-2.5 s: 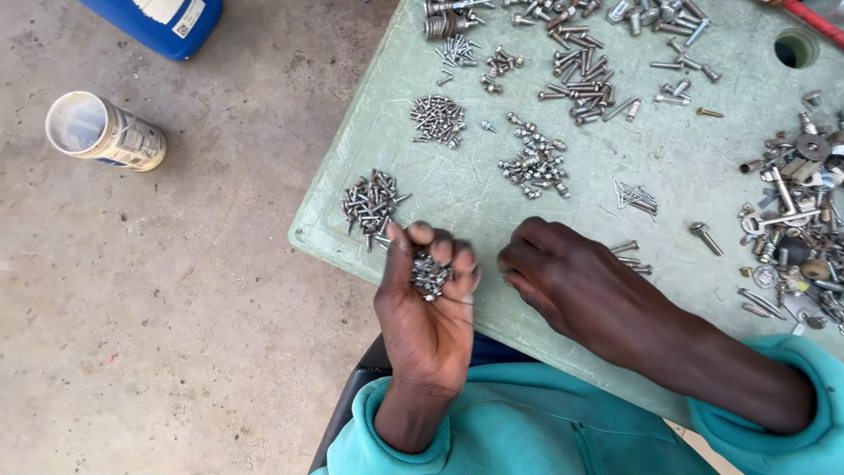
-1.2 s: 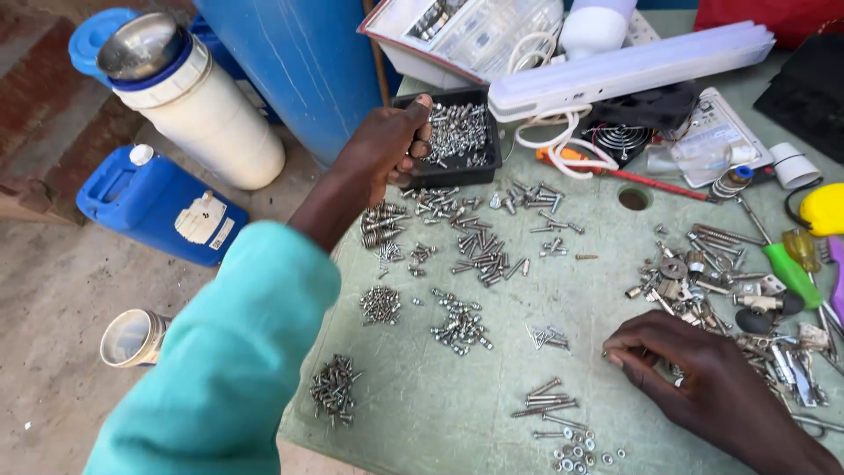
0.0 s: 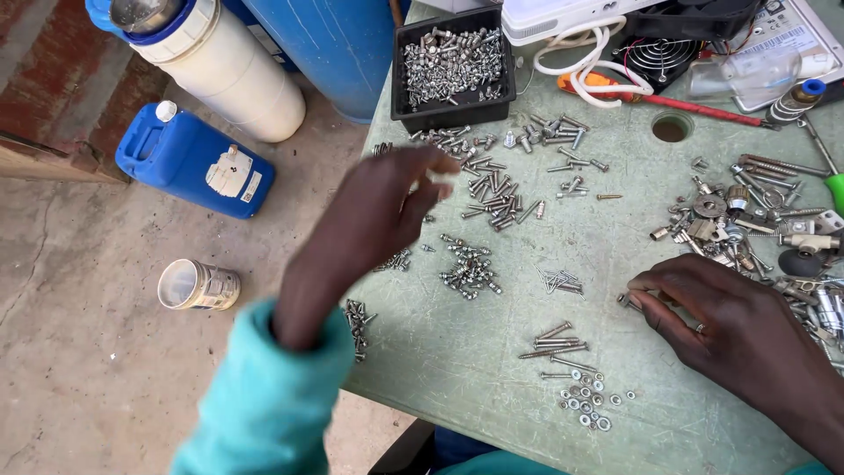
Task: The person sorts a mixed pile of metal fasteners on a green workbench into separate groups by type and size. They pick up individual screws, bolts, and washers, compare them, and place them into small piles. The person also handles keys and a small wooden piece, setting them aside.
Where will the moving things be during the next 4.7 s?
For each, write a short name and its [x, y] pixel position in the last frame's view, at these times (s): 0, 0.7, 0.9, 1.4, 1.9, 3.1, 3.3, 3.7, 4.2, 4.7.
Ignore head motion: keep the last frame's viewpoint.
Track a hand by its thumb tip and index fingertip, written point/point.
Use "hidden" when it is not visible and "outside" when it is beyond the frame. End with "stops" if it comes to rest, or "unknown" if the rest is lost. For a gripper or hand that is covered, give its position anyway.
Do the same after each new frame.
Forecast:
bunch of short silver bolts: [468, 268] [468, 268] [482, 262] hidden hidden [390, 314] [385, 318] [402, 304] [444, 294] [394, 320]
long hex-head bolt: [630, 303] [614, 297] [613, 296] [618, 302] [617, 306] [595, 310] stops
left hand: [447, 185]/[455, 177] [510, 303]/[470, 239] [522, 277]/[493, 235] [506, 253]/[496, 244] [483, 225]/[470, 265] [331, 274]/[354, 297] [330, 276]/[354, 304] [354, 275]/[379, 284] [401, 267]/[429, 258] [350, 283]/[371, 307]
right hand: [640, 304]/[633, 291] [619, 296]/[615, 287] [618, 296]/[614, 287] [624, 289]/[624, 284] [622, 282]/[623, 283] [470, 307]/[462, 253] [427, 305]/[418, 275] [469, 299]/[467, 293] [437, 293]/[423, 275] [461, 302]/[457, 298]

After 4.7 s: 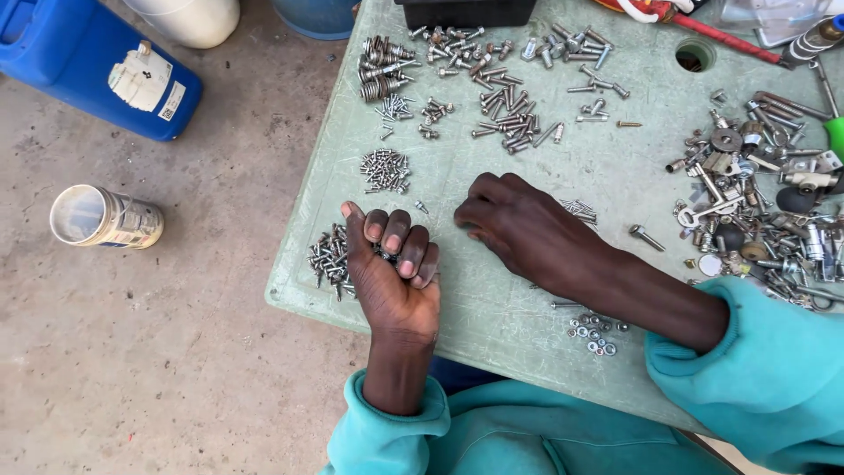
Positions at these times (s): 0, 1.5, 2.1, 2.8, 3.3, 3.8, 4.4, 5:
bunch of short silver bolts: [389, 253] [403, 297] [411, 295] [408, 298] [415, 296] [454, 282] [447, 245] outside
long hex-head bolt: [646, 237] [646, 237] hidden hidden hidden [507, 178] [648, 241] [648, 241]
small silver screw: [421, 207] [412, 206] [418, 192] [408, 184] [401, 178] hidden hidden hidden
left hand: [343, 207]/[374, 234] [366, 246]/[393, 268] [378, 254]/[402, 260] [378, 257]/[403, 266] [383, 255]/[409, 264] [419, 244]/[460, 235] [398, 150]/[427, 220] outside
right hand: [472, 233]/[466, 230] [418, 218]/[423, 204] [426, 196]/[419, 198] [419, 191]/[415, 182] [414, 195]/[404, 174] [510, 178]/[466, 181] [679, 206]/[636, 213] [629, 241]/[610, 231]

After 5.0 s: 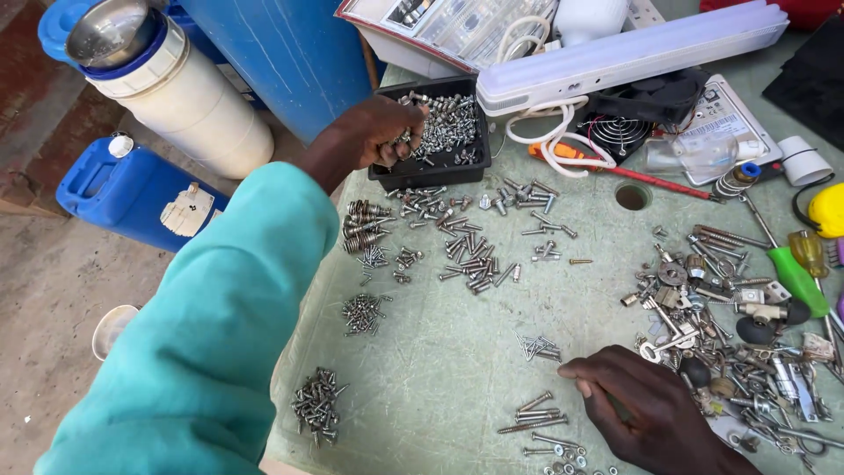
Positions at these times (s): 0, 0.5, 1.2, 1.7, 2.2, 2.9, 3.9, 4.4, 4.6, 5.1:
silver skeleton key: [666, 346] [666, 346] [666, 346] [666, 346] [666, 346] [666, 346] [666, 346] [666, 346] [666, 346] [633, 339]
thin silver screw: hidden hidden hidden hidden hidden hidden [543, 257] [563, 228] [584, 235] [628, 249]
short metal socket fitting: [630, 300] [630, 300] [630, 300] [630, 300] [630, 300] [630, 300] [630, 300] [630, 300] [608, 298] [558, 294]
left hand: [423, 123]/[417, 131] [423, 148]/[396, 150] [381, 132]/[373, 141] [380, 134]/[372, 145] [396, 129]/[360, 131] [645, 347]/[652, 339] [575, 298]/[576, 288] [603, 280]/[599, 273] [693, 352]/[729, 358] [587, 339]/[649, 329]
right hand: [580, 382]/[562, 372] [582, 386]/[564, 375] [584, 383]/[566, 372] [585, 377]/[570, 364] [605, 365]/[589, 356] [842, 304]/[804, 290] [712, 335]/[687, 320] [833, 303]/[793, 287] [820, 309]/[782, 299] [758, 321]/[733, 305]

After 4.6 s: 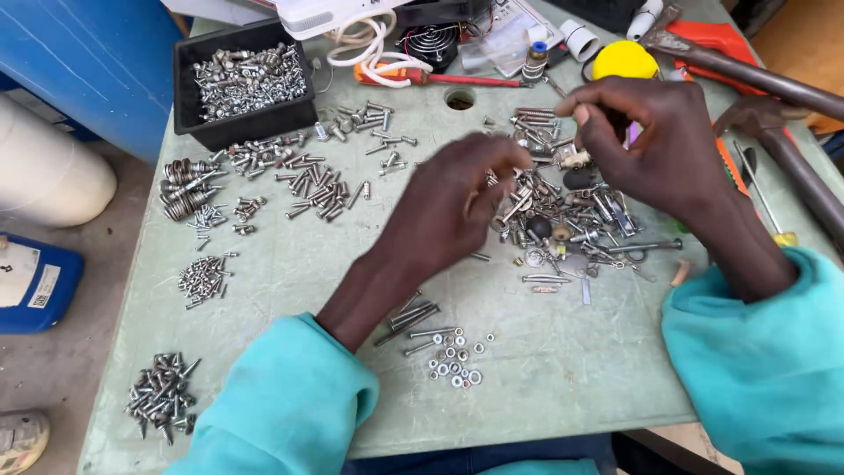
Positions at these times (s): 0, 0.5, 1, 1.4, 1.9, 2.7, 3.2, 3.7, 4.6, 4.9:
silver skeleton key: [514, 211] [476, 220] [474, 223] [469, 223] [474, 219] [506, 219] [495, 213] [496, 202] [471, 232] [464, 239]
key ring with small keys: hidden hidden [623, 167] [627, 170] [615, 164] [520, 222] [509, 206] [515, 201] [541, 183] [543, 173]
thin silver screw: [396, 120] [450, 140] stops
short metal socket fitting: [456, 191] [416, 202] [375, 213] [238, 246] stops
left hand: [501, 184]/[524, 172] [433, 227]/[479, 195] [475, 235]/[458, 222] [472, 237]/[461, 232] [473, 234]/[462, 230] [496, 201]/[497, 203] [491, 195]/[496, 196] [494, 190]/[486, 183] [445, 261]/[458, 233] [428, 240]/[482, 206]
right hand: [581, 110]/[557, 116] [553, 151]/[535, 148] [637, 82]/[618, 87] [631, 169]/[638, 164] [635, 160]/[630, 157] [524, 223]/[513, 190] [529, 200]/[516, 188] [535, 191]/[537, 191] [536, 195]/[526, 165] [553, 177]/[556, 165]

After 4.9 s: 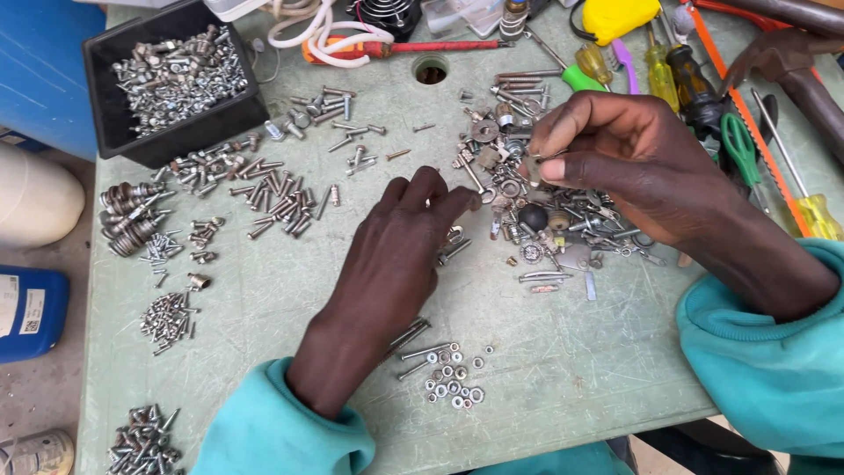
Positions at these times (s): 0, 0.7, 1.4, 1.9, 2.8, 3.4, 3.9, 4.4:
silver skeleton key: [452, 236] [481, 205] [459, 213] [478, 232] [479, 208] [485, 217] hidden hidden
key ring with small keys: [534, 169] [508, 192] [511, 205] [510, 200] [509, 191] [509, 210] [515, 215] [498, 214]
left hand: [410, 249]/[467, 204] [485, 208]/[482, 203] [501, 213]/[498, 204] [496, 243]/[486, 220] [460, 217]/[471, 200] [479, 214]/[474, 211] [478, 219]/[473, 218] [456, 239]/[457, 216]
right hand: [546, 170]/[549, 155] [518, 193]/[511, 175] [520, 193]/[516, 193] [482, 232]/[485, 216] [510, 188]/[493, 185] [503, 216]/[497, 215] [497, 219]/[499, 223] [504, 227]/[503, 195]

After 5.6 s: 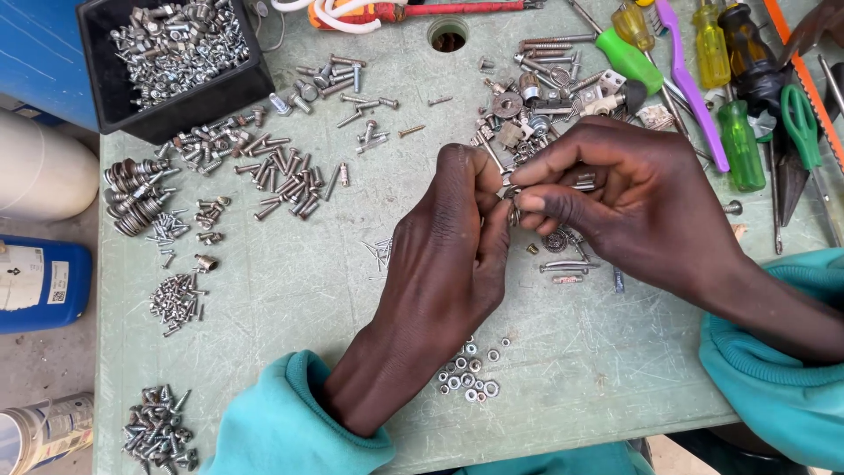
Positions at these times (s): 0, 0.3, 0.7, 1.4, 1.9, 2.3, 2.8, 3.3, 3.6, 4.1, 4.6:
silver skeleton key: [508, 201] [515, 208] [516, 211] [509, 195] [521, 206] [515, 206] [520, 213] [508, 205] [504, 201] [514, 211] [513, 211]
key ring with small keys: [513, 198] [521, 201] [542, 177] [545, 193] [527, 218] [532, 203] [522, 210] [536, 201] [535, 201] [528, 194] [528, 194]
left hand: [507, 208]/[489, 197] [502, 219]/[491, 184] [501, 209]/[502, 176] [489, 190]/[516, 183] [509, 192]/[515, 187] [500, 199]/[499, 199] [511, 207]/[516, 200] [491, 203]/[493, 202] [487, 199]/[486, 200] [499, 208]/[497, 206] [505, 208]/[503, 203]
right hand: [526, 199]/[516, 178] [542, 195]/[505, 182] [558, 174]/[531, 163] [566, 184]/[516, 169] [535, 212]/[521, 223] [551, 184]/[530, 197] [528, 216]/[537, 228] [553, 174]/[531, 189] [553, 182]/[541, 194] [545, 180]/[542, 183] [542, 175]/[536, 190]

